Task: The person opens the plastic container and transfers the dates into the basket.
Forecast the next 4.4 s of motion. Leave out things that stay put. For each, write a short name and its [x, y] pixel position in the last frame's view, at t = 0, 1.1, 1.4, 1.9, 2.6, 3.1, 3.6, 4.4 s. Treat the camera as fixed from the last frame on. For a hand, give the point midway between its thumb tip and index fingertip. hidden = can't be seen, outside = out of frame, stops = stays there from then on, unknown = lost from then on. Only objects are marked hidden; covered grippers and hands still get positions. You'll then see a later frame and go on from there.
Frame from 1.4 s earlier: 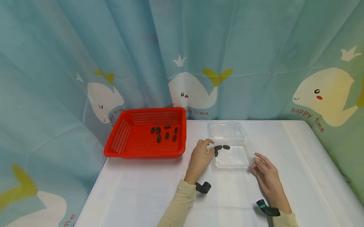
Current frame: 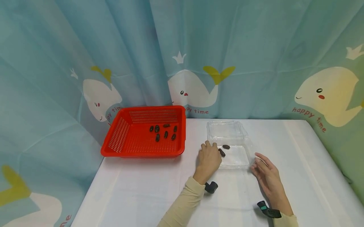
dark brown date: [222, 153] [227, 157] [227, 157] [227, 157] [230, 152] [234, 144] [229, 139] [191, 126]
left hand: [217, 152] [224, 145] [229, 153] [227, 158] [232, 155] [235, 145] [230, 140] [191, 126]

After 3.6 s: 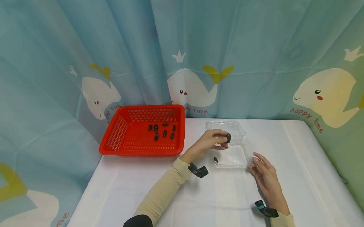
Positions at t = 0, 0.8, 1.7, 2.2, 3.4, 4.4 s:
dark brown date: [228, 138] [190, 125] [155, 128] [150, 130] [151, 136] [151, 136]
left hand: [229, 139] [190, 126] [153, 125] [148, 130] [149, 136] [151, 124]

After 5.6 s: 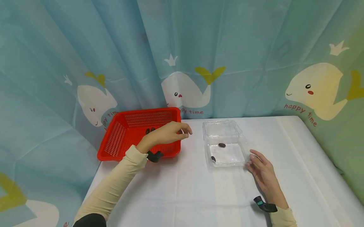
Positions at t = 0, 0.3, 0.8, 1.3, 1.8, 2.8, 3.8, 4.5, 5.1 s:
dark brown date: [213, 159] [213, 159] [213, 159] [213, 159] [214, 162] [228, 164] [221, 148] [210, 138] [193, 132]
left hand: [189, 137] [200, 143] [216, 149] [217, 158] [216, 159] [226, 166] [221, 150] [209, 139] [192, 133]

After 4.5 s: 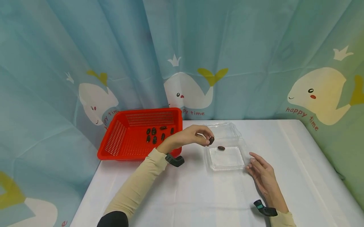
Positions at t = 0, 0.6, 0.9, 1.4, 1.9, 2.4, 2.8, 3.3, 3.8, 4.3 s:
dark brown date: [212, 140] [195, 134] [187, 128] [164, 124] [150, 126] [146, 133] [143, 136] [142, 139] stops
left hand: [211, 141] [194, 135] [186, 129] [164, 123] [149, 125] [146, 133] [143, 136] [142, 140] [143, 142] [140, 139]

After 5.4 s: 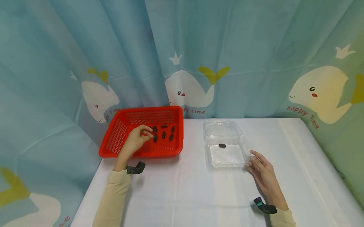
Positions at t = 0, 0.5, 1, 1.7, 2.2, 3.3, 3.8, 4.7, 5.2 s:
dark brown date: [222, 146] [222, 146] [222, 146] [222, 146] [222, 146] [227, 146] [229, 147] [231, 149] [234, 149]
left hand: [152, 134] [173, 147] [200, 155] [218, 150] [223, 144] [225, 150] [227, 151] [227, 150] [232, 151]

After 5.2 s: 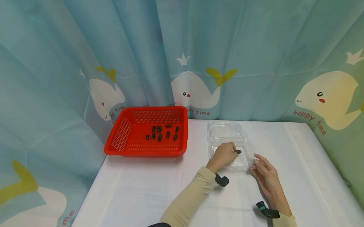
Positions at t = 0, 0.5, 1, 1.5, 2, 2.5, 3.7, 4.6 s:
dark brown date: [238, 151] [239, 148] [232, 139] [214, 126] [193, 119] [179, 120] [151, 127] [149, 132]
left hand: [237, 153] [239, 150] [231, 141] [213, 129] [192, 121] [176, 122] [148, 128] [145, 132]

